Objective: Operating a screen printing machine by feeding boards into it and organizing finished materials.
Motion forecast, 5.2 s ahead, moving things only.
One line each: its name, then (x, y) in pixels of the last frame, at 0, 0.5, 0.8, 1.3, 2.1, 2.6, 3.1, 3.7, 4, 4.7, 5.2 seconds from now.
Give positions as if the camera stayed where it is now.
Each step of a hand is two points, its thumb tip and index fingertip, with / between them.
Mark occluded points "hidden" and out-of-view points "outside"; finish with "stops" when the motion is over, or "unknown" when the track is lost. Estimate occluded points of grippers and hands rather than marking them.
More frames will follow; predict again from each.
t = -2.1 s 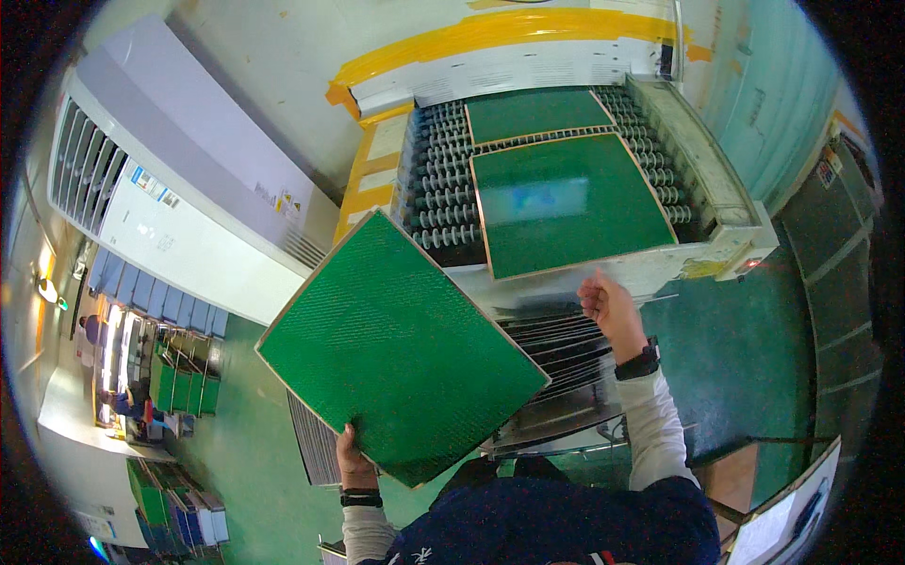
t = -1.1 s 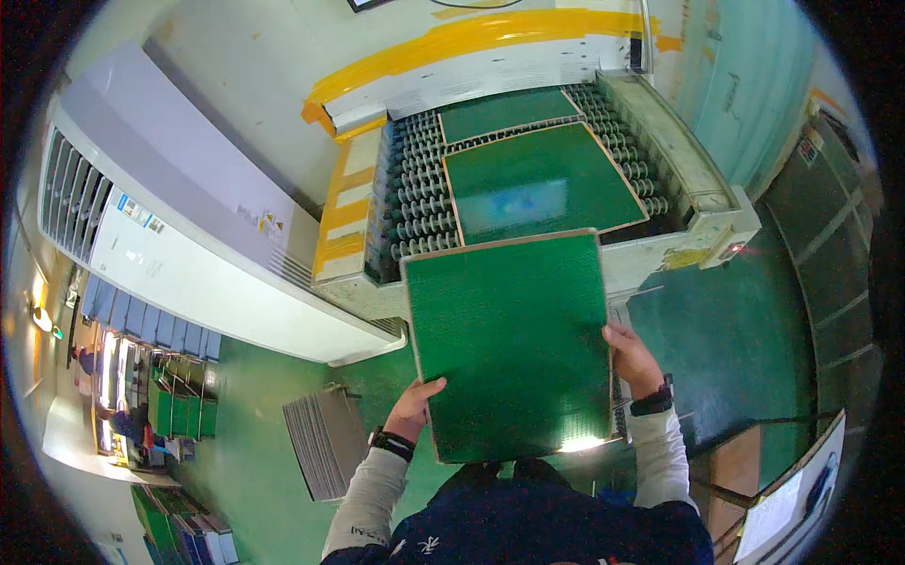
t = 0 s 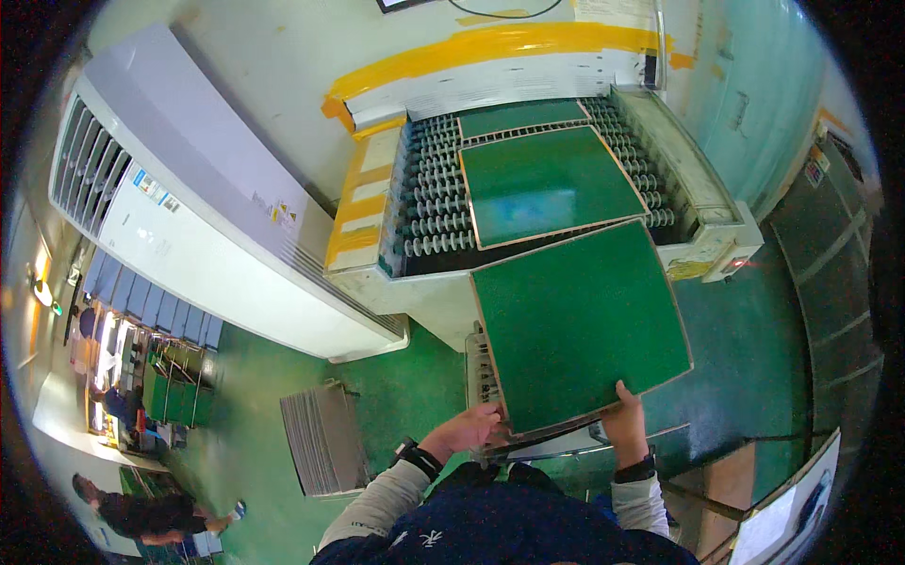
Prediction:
green circuit board: (583, 325) (568, 328) (568, 321) (568, 314) (574, 293) (572, 290) (572, 282) (571, 273) (567, 266) (563, 248) (562, 243)
left hand: (494, 414)/(513, 408) (494, 408)/(507, 399) (497, 400)/(513, 388) (480, 406)/(499, 390) (425, 417)/(441, 410) (420, 447)/(429, 440) (409, 446)/(417, 444) stops
right hand: (622, 385)/(616, 377) (598, 396)/(591, 390) (589, 392)/(587, 392) (591, 378)/(585, 382) (597, 362)/(595, 365) (594, 362)/(591, 362) (593, 349)/(589, 355) (593, 337)/(590, 341) (589, 329)/(586, 333) (586, 312)/(582, 316) (583, 305)/(580, 309)

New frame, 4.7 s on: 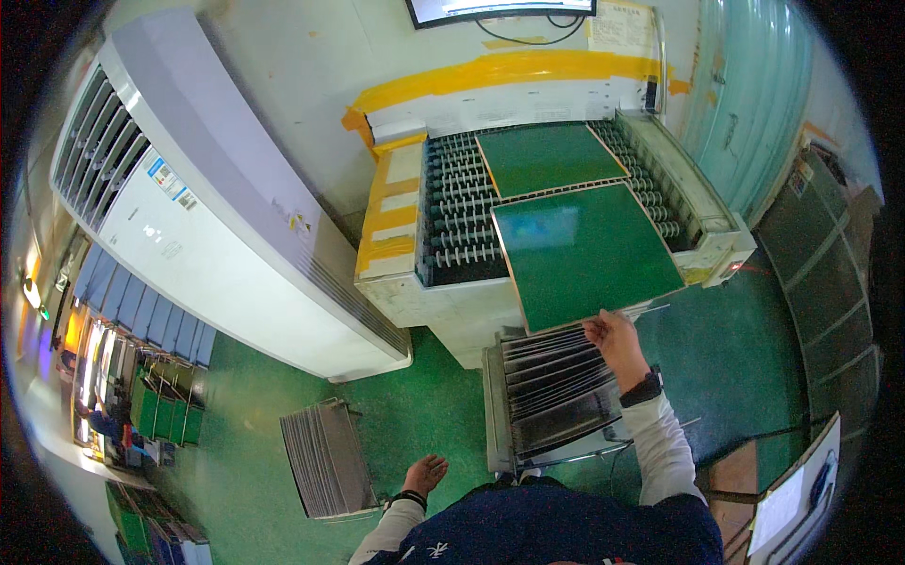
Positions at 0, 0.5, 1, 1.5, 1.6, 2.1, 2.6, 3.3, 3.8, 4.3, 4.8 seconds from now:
green circuit board: (585, 253) (585, 248) (584, 240) stops
green circuit board: hidden hidden hidden hidden hidden hidden outside outside outside outside (559, 485)
left hand: (427, 457)/(435, 455) (428, 458)/(434, 457) (429, 460)/(436, 457) (426, 452)/(431, 450) (435, 447)/(435, 443) (442, 424)/(443, 426) (467, 469)/(464, 470) (468, 508)/(464, 507) (473, 520)/(469, 519) (536, 538)/(538, 527) (493, 463)/(503, 455)
right hand: (606, 311)/(602, 316) (603, 305)/(600, 309) (600, 299)/(596, 302) (603, 311)/(595, 309) (619, 325)/(610, 324) (630, 549)/(627, 546) outside outside outside outside (651, 498)/(648, 497)

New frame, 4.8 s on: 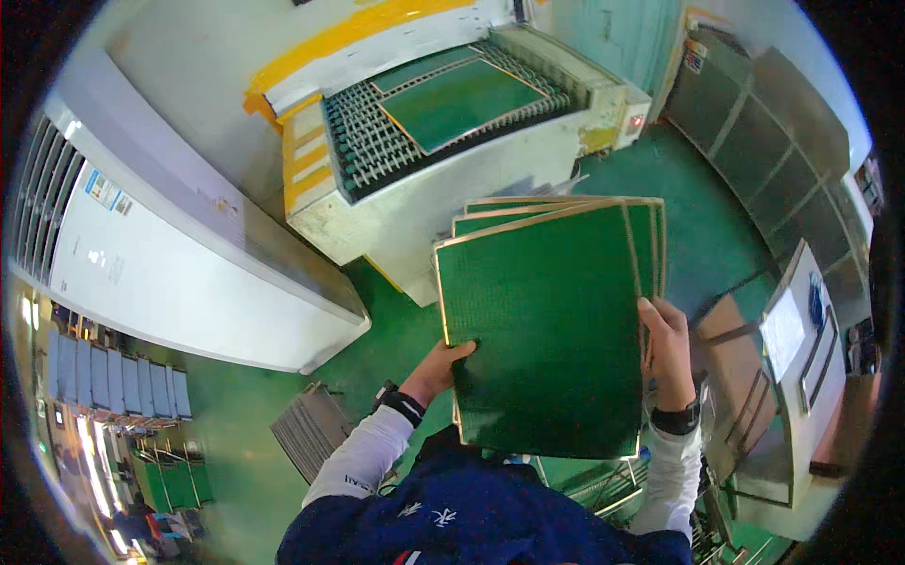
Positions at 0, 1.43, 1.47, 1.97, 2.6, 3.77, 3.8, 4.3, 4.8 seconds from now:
green circuit board: hidden (510, 152) (511, 151) (519, 135) (512, 137) (498, 130) (497, 129) (493, 124) (488, 121)
green circuit board: (544, 332) (318, 284) (320, 285) (349, 300) (354, 278) (356, 270) stops
left hand: (473, 345)/(480, 337) (295, 372)/(300, 353) (299, 375)/(303, 357) (351, 406)/(349, 386) (346, 379)/(347, 359) (341, 371)/(344, 353) (341, 371)/(344, 352) (341, 366)/(343, 347) (342, 365)/(345, 345)
right hand: (642, 308)/(639, 310) (575, 198)/(565, 191) (575, 196)/(564, 190) (566, 195)/(556, 195) (561, 193)/(551, 192) (546, 180)/(536, 179) (545, 179)/(536, 179) (540, 173)/(531, 172) (535, 169)/(526, 168)

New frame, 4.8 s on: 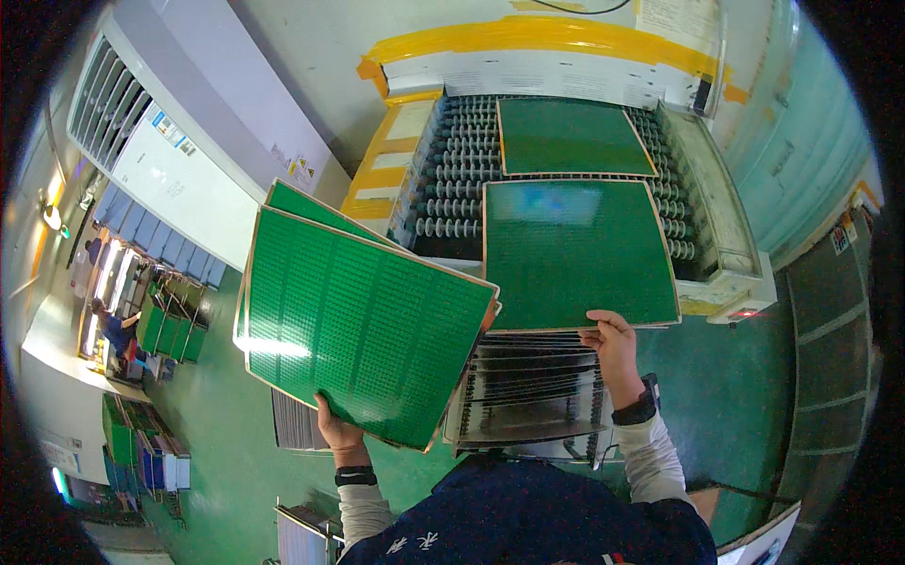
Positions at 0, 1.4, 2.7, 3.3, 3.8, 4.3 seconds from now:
green circuit board: (578, 251) (571, 223) (595, 221) stops
green circuit board: (365, 325) (368, 328) (443, 340) (507, 369) (473, 362) (398, 324)
left hand: (314, 397)/(329, 378) (317, 398)/(332, 379) (381, 392)/(386, 374) (441, 388)/(449, 378) (403, 390)/(410, 379) (334, 382)/(346, 365)
right hand: (601, 320)/(593, 315) (601, 294)/(592, 289) (581, 311)/(563, 312) (614, 351)/(603, 354) (673, 377)/(655, 368) (660, 405)/(648, 395)

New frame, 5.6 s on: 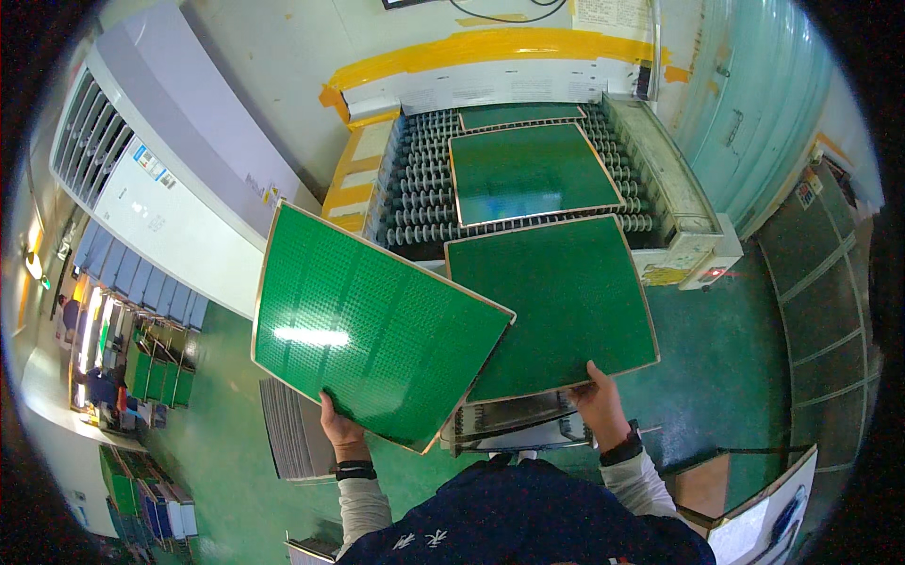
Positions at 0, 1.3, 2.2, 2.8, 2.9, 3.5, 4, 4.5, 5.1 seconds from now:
green circuit board: (552, 304) (549, 276) (546, 262) (545, 251) (546, 249) (539, 233) (534, 225) (533, 218) (530, 213)
right hand: (592, 363)/(583, 367) (590, 337)/(585, 340) (588, 322)/(585, 325) (587, 310)/(584, 312) (586, 308)/(583, 310) (581, 295)/(577, 296) (578, 286)/(574, 291) (575, 281)/(572, 284) (571, 273)/(571, 280)

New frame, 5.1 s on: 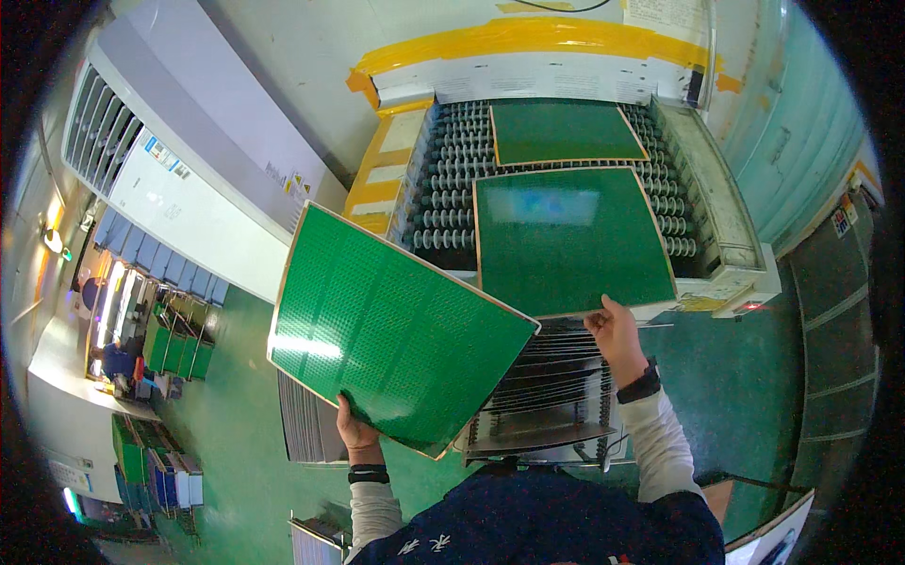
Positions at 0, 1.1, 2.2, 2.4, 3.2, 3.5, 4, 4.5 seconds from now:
green circuit board: (394, 329) (487, 352) (612, 362) (611, 362) (586, 347) (584, 345) (582, 335) (584, 328)
left hand: (338, 397)/(350, 378) (413, 386)/(422, 370) (497, 405)/(504, 397) (510, 429)/(519, 421) (490, 415)/(501, 413) (486, 410)/(495, 412) (483, 403)/(494, 403) (482, 394)/(494, 393)
right hand: (607, 295)/(605, 303) (613, 328)/(586, 330) (677, 404)/(664, 392) (673, 406)/(659, 392) (611, 418)/(605, 414) (604, 416)/(597, 420) (601, 409)/(601, 400) (602, 400)/(599, 394)

